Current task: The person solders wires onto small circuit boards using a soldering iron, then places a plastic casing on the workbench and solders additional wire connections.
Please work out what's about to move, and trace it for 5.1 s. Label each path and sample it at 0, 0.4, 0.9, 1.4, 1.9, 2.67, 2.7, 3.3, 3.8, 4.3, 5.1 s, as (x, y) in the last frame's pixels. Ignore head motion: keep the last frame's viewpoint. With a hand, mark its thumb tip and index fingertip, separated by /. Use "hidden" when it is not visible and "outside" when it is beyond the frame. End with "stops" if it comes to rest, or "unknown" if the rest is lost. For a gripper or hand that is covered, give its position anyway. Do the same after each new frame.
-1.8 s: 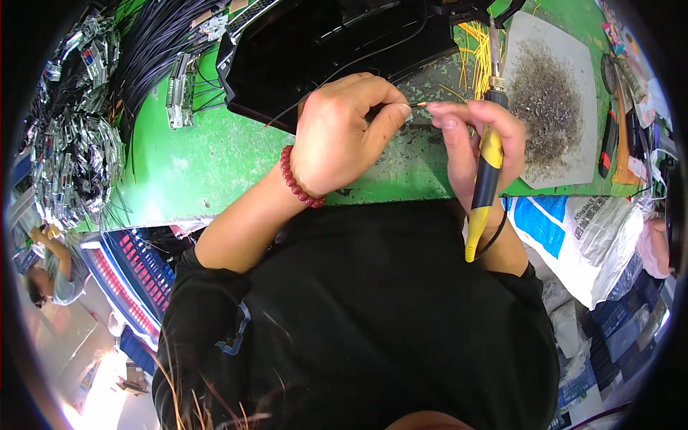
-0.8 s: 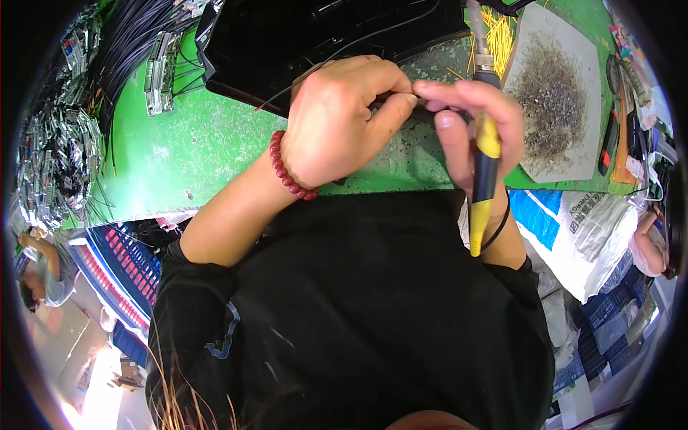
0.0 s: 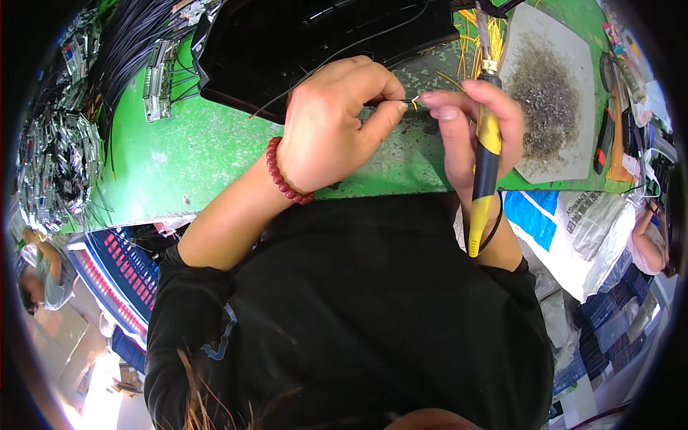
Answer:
yellow and black soldering iron: (489, 129) (476, 129) (465, 117) (433, 116) (433, 122) (590, 183) (591, 181) (591, 172) (509, 169) (489, 163) (495, 163)
short black wire: (409, 101) (406, 99) (408, 102) (394, 104) (389, 106) (382, 109) (383, 108) (381, 108) (395, 108) hidden hidden
left hand: (393, 101)/(392, 98) (388, 98)/(388, 97) (390, 103)/(388, 100) (379, 101)/(381, 94) (382, 98)/(385, 96) (373, 100)/(374, 98) (372, 99)/(374, 97) (370, 99)/(373, 96) (386, 97)/(384, 95) stops
right hand: (440, 107)/(466, 79) (423, 106)/(450, 77) (414, 99)/(434, 71) (408, 111)/(403, 86) (407, 115)/(412, 87) (589, 161)/(592, 158) (588, 157)/(591, 156) (586, 146)/(589, 146) (495, 158)/(503, 144) (466, 152)/(478, 138) (479, 157)/(488, 140)

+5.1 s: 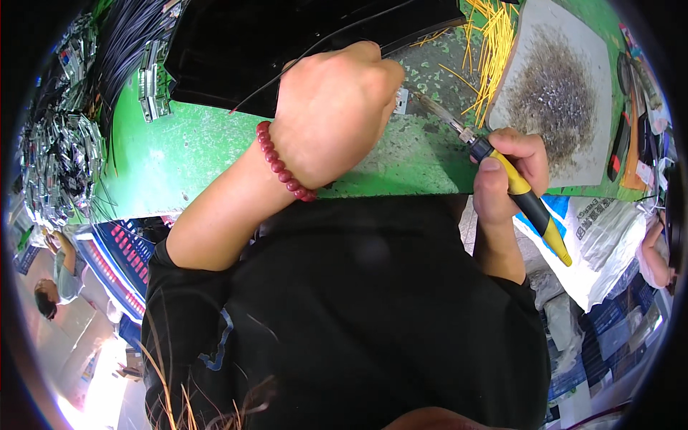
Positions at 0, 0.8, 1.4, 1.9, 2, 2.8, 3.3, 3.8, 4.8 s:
yellow and black soldering iron: (501, 167) (495, 166) (499, 168) (500, 169) (501, 169) (501, 173) (494, 173) (498, 175) (477, 137)
small white circuit board: (401, 101) (401, 101) (401, 101) (401, 101) (401, 101) (401, 101) (401, 101) (401, 101) (424, 103)
right hand: (483, 159)/(495, 141) (471, 154)/(483, 140) (479, 159)/(493, 144) (477, 162)/(493, 143) (481, 164)/(497, 146) (478, 166)/(496, 150) (467, 159)/(480, 145) (474, 166)/(491, 150) (431, 109)/(453, 89)

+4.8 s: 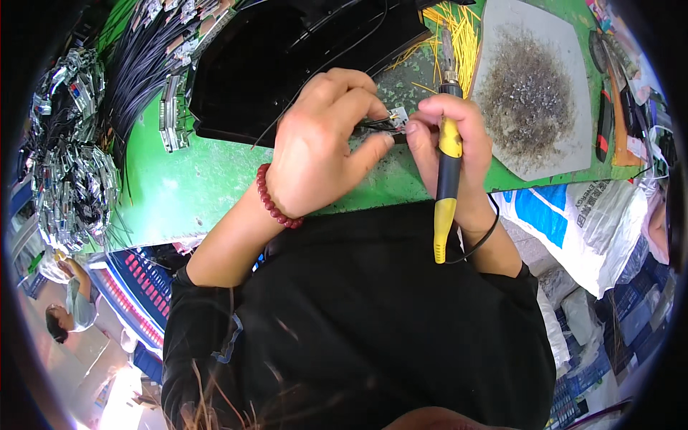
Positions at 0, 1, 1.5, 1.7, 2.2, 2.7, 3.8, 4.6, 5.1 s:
yellow and black soldering iron: (449, 140) (428, 137) (433, 129) (493, 152) (484, 148) (482, 140) (469, 150) (501, 171) (488, 175)
small white circuit board: (399, 118) (388, 106) (392, 106) (392, 111) (395, 108) stops
long black wire: (331, 61) (366, 68) (367, 72) (356, 71) (347, 74) (348, 79) (349, 78) (350, 67) (353, 66)
left hand: (374, 124)/(372, 113) (352, 129)/(363, 103) (367, 124)/(391, 114) (366, 122)/(386, 113) (400, 148)/(396, 140) (401, 162)/(394, 159) (388, 153)/(382, 147) (379, 120)/(380, 116) (376, 117)/(377, 110)
right hand: (406, 122)/(420, 101) (409, 128)/(407, 119) (411, 122)/(410, 113) (434, 148)/(454, 129) (417, 155)/(459, 112) (424, 163)/(459, 113) (411, 160)/(434, 122) (503, 170)/(484, 119) (470, 166)/(478, 150)

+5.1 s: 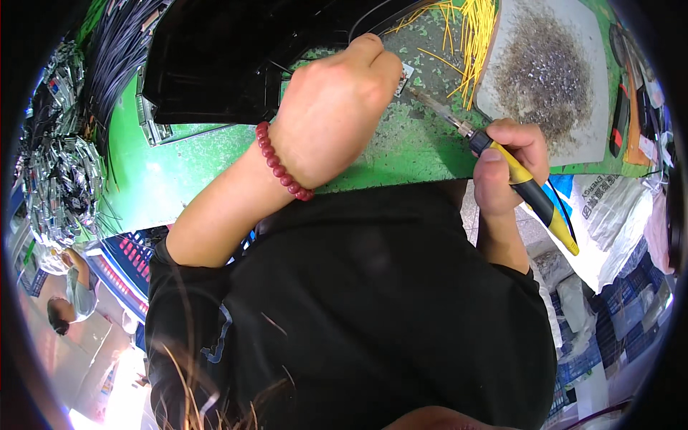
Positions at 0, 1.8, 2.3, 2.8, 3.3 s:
yellow and black soldering iron: (503, 161) (497, 161) (512, 152) (488, 127) (496, 127)
left hand: (378, 87)/(380, 79) (380, 84)/(380, 79) (379, 83)/(378, 79) (380, 86)/(381, 81) (336, 111)/(349, 63)
right hand: (484, 150)/(493, 132) (472, 149)/(485, 133) (492, 148)/(515, 118) (437, 117)/(441, 101) (379, 105)/(417, 64)

